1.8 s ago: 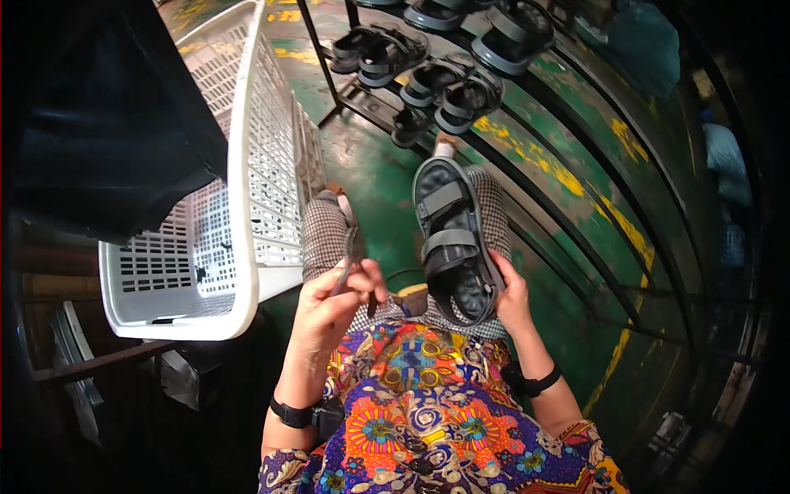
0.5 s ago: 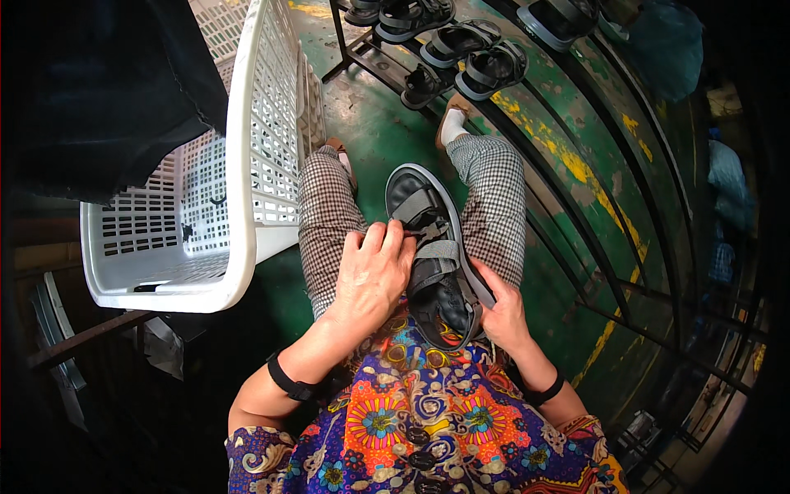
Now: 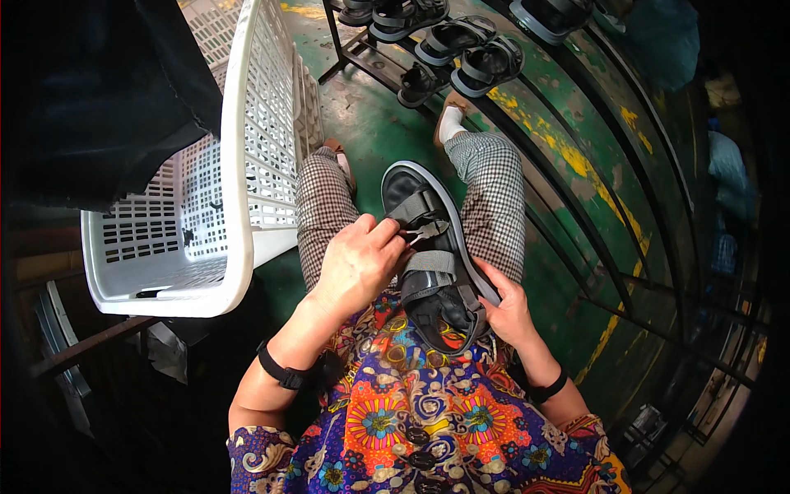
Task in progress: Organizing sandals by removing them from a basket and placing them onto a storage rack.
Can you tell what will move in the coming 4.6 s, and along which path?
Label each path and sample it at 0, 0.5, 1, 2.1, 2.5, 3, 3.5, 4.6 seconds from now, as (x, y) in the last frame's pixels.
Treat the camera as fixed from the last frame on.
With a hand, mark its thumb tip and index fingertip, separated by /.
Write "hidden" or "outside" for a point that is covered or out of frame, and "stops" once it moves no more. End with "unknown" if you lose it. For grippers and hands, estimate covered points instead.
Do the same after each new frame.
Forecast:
black and grey sandal: (432, 256) (454, 240) (470, 215) (517, 175) (585, 66) hidden hidden hidden
small metal thread snips: (413, 235) (386, 212) (376, 221) (388, 224) (393, 224) (389, 212) hidden hidden
left hand: (399, 253)/(394, 246) (391, 237)/(397, 239) (379, 245)/(388, 232) (385, 248)/(394, 246) (392, 238)/(399, 238) (388, 225)/(390, 229) (384, 233)/(390, 232) (385, 222)/(392, 227)
right hand: (471, 297)/(474, 257) (478, 288)/(477, 257) (489, 272)/(486, 239) (510, 227)/(481, 200) (592, 168)/(568, 124) unknown

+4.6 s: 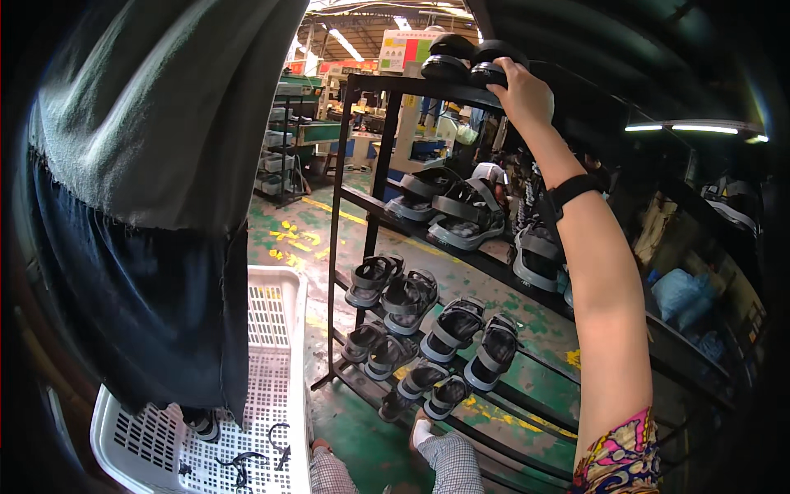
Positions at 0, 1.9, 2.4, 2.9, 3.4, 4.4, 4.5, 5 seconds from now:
black and grey sandal: (201, 422) (201, 422) (206, 418) (215, 433) (215, 437) (455, 473) stops
left hand: outside (254, 465)/(247, 462) (219, 437)/(211, 426) (220, 437)/(211, 433) (195, 425)/(190, 422) outside outside outside

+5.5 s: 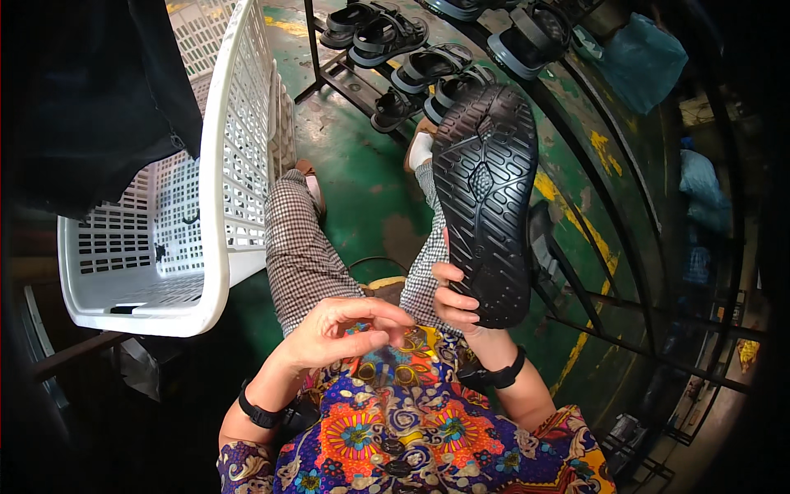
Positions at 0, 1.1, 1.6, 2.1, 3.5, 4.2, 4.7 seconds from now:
black and grey sandal: (485, 205) (588, 140) (623, 151) stops
left hand: (385, 339)/(407, 322) (412, 330)/(426, 316) (380, 320)/(391, 307) (369, 302)/(377, 293) (311, 218)/(308, 197) unknown
right hand: (480, 252)/(447, 232) (557, 200)/(549, 177) (618, 171)/(622, 175) (619, 213)/(622, 212) (453, 182)/(457, 177) stops

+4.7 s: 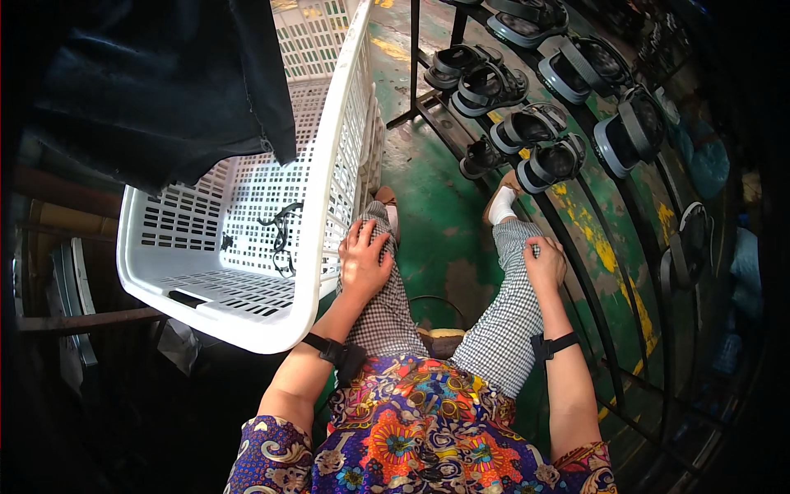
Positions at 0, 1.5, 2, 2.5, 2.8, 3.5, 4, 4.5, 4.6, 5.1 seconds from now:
black and grey sandal: hidden hidden hidden hidden (252, 169) (252, 169) (252, 169) (251, 180) (252, 183) (182, 217)
left hand: (385, 255)/(385, 236) (382, 255)/(382, 238) (384, 253)/(385, 236) (384, 251)/(384, 234) (386, 253)/(385, 235) (362, 408)/(394, 376) (243, 192)/(244, 186) (255, 208)/(246, 195) (254, 215)/(249, 204) (193, 241)/(187, 218)
right hand: (528, 249)/(532, 245) (525, 248)/(528, 245) (533, 240)/(532, 232) outside outside (549, 283)/(543, 272) (556, 264)/(563, 253) (566, 265)/(571, 257) (562, 264)/(568, 254) (504, 259)/(508, 236)

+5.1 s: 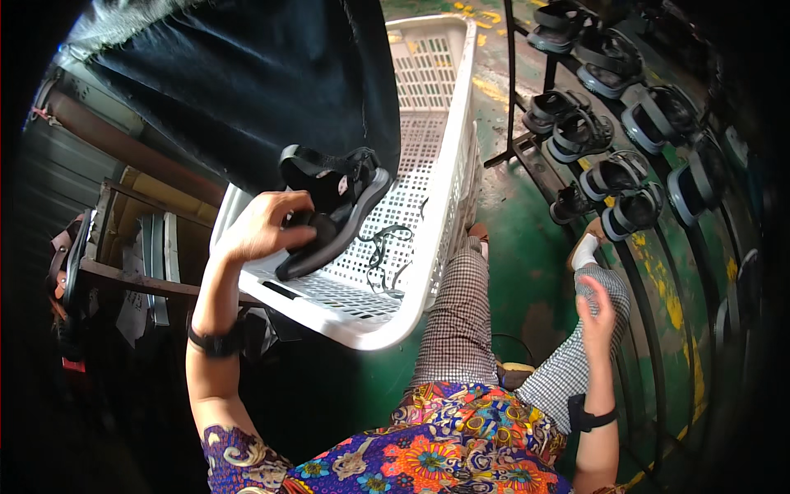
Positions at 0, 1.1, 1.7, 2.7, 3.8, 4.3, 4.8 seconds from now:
black and grey sandal: (333, 210) (578, 320) (564, 323) (553, 335) (616, 333) (624, 332) (723, 361)
left hand: (309, 238)/(305, 218) (527, 348)/(539, 332) (516, 340)/(514, 339) (528, 344)/(535, 330) (513, 356)/(521, 355) (513, 356)/(519, 354) (497, 339)/(501, 341)
right hand: (581, 299)/(586, 278) (580, 387)/(594, 346) (573, 375)/(568, 350) (565, 384)/(589, 348) (588, 376)/(574, 354) (593, 377)/(577, 357) (671, 437)/(675, 406)

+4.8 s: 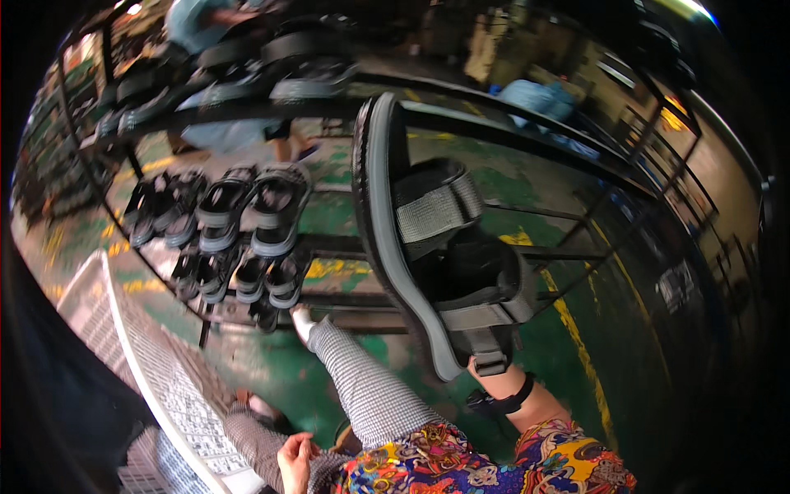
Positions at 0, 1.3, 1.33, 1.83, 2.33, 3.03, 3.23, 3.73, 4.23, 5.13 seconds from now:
black and grey sandal: hidden hidden hidden hidden hidden (144, 416) (144, 416) (144, 416) (144, 416) (154, 457)
left hand: (306, 439)/(310, 437) (329, 425)/(329, 420) (323, 425)/(323, 420) (269, 428)/(268, 423) (266, 425)/(265, 422) (265, 425)/(264, 422) (266, 425)/(265, 421) outside (164, 437)/(160, 435) (145, 474)/(143, 471)
right hand: (482, 310)/(455, 301) (614, 215)/(608, 212) (599, 222)/(593, 220) (338, 477)/outside outside outside outside (322, 356)/(311, 346) (346, 348)/(338, 340) (345, 345)/(339, 339)

